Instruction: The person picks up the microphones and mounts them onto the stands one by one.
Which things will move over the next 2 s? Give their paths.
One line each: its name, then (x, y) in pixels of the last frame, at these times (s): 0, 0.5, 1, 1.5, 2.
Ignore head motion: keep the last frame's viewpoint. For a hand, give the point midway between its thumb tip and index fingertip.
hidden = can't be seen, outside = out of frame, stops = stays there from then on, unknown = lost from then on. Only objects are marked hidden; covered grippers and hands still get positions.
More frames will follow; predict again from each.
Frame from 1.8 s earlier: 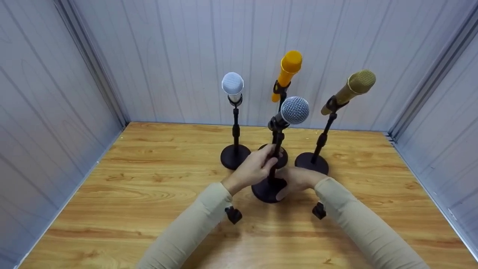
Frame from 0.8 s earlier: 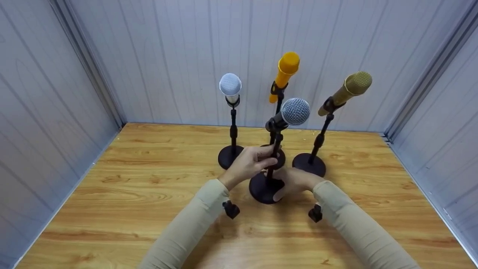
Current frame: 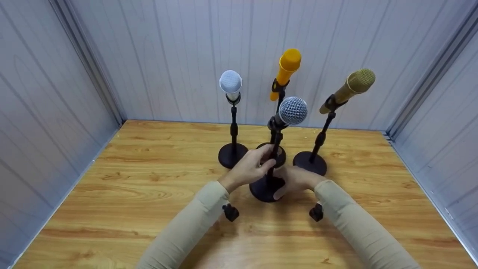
left hand: (277, 155) (278, 157) (278, 151) (280, 142) (283, 134)

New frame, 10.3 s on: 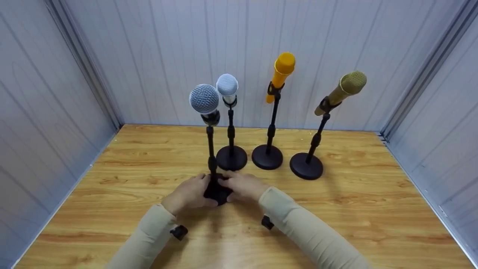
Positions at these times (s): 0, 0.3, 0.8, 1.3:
silver-headed microphone on black stand: (211, 144) (199, 137) (194, 130) (192, 128)
left hand: (213, 187) (203, 180) (198, 175) (196, 172)
right hand: (218, 190) (210, 181) (205, 173) (205, 170)

